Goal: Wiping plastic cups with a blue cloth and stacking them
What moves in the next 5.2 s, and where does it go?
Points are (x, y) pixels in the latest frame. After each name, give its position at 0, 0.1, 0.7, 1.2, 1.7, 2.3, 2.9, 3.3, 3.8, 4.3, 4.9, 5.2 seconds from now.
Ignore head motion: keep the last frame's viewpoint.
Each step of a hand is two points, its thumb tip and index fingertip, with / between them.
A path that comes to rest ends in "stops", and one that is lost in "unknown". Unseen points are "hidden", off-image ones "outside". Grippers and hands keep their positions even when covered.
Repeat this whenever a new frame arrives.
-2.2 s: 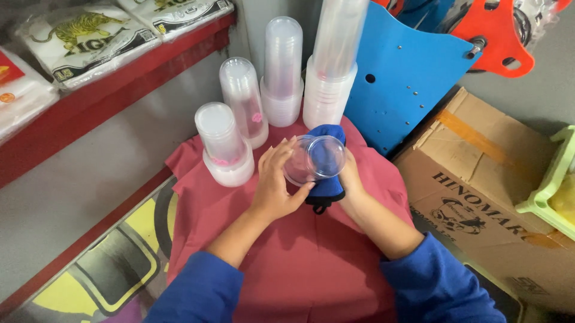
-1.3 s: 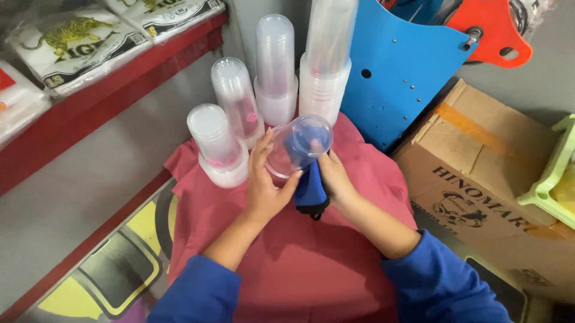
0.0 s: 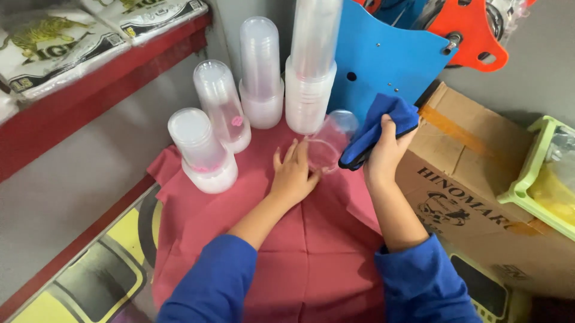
clear plastic cup: (329, 141) (327, 147) (315, 153) (301, 149) stops
blue cloth with black trim: (379, 127) (377, 128) (334, 143) (330, 149) (258, 184) (255, 203) stops
clear plastic cup: (197, 139) (197, 139) (197, 139) (197, 139) (197, 139) (197, 139) (194, 148) (192, 148) (193, 146) (191, 149) stops
left hand: (320, 173)/(308, 143) (323, 177)/(311, 148) (317, 172)/(305, 143) (303, 192)/(308, 172) (207, 173)/(179, 144) (226, 185)/(191, 148) stops
right hand: (381, 114)/(404, 106) (379, 113)/(404, 105) (329, 138)/(344, 108) (322, 145)/(333, 115) (258, 200)/(255, 165) (195, 177)/(205, 114) (177, 153)/(168, 117) (177, 152)/(164, 119) (178, 150)/(169, 127) (177, 153)/(163, 119) (169, 154)/(164, 123) (169, 153)/(162, 125)

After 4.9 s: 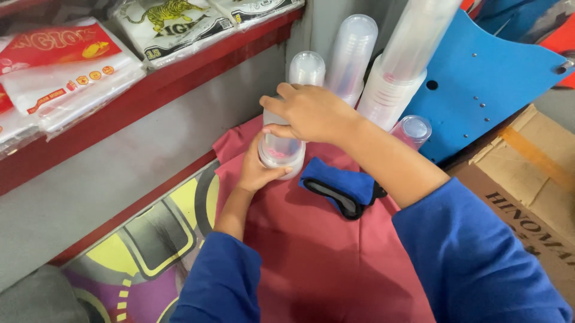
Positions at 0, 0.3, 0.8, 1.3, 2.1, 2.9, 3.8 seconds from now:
blue cloth with black trim: (339, 187) (339, 187) (339, 187) (339, 187) (339, 187) (368, 189) (372, 157)
clear plastic cup: (280, 133) (280, 133) (281, 134) (283, 134) (350, 107) (349, 150) (332, 167)
left hand: (293, 171)/(270, 128) (293, 171)/(271, 129) (292, 171)/(270, 131) (291, 170)/(269, 131) (259, 174)/(229, 135) (356, 174)/(342, 118) (329, 153)/(319, 134)
right hand: (266, 129)/(264, 101) (267, 129)/(262, 103) (277, 132)/(262, 112) (291, 127)/(263, 129) (377, 91)/(352, 31) (323, 197)/(323, 175) (353, 169)/(372, 140)

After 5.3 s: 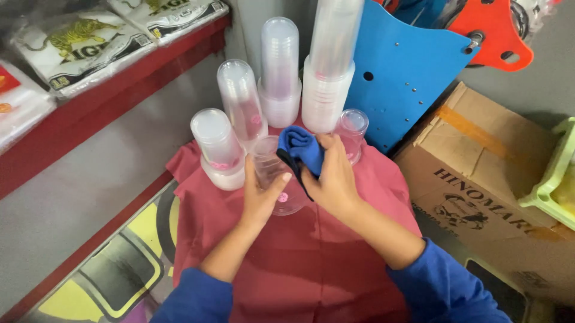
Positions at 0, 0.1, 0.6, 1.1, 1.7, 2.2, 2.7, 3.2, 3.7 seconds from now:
blue cloth with black trim: (301, 154) (296, 153) (294, 157) (292, 162) (305, 153) (306, 151) (326, 166) (328, 172) (321, 187)
clear plastic cup: (277, 175) (273, 173) (274, 172) (275, 171) (292, 174) (294, 173) (301, 169) (285, 170) (288, 174)
left hand: (286, 172)/(259, 144) (287, 172)/(251, 145) (285, 174)/(261, 147) (278, 168)/(265, 149) (306, 182)/(284, 144) (313, 182)/(292, 147) (310, 182)/(291, 144) (292, 183)/(260, 149) (308, 199)/(266, 163)
right hand: (304, 167)/(316, 138) (299, 179)/(304, 143) (288, 183)/(293, 141) (285, 187)/(292, 152) (298, 179)/(294, 141) (298, 164)/(294, 136) (325, 140)/(315, 122) (332, 134)/(317, 123) (309, 147)/(299, 139)

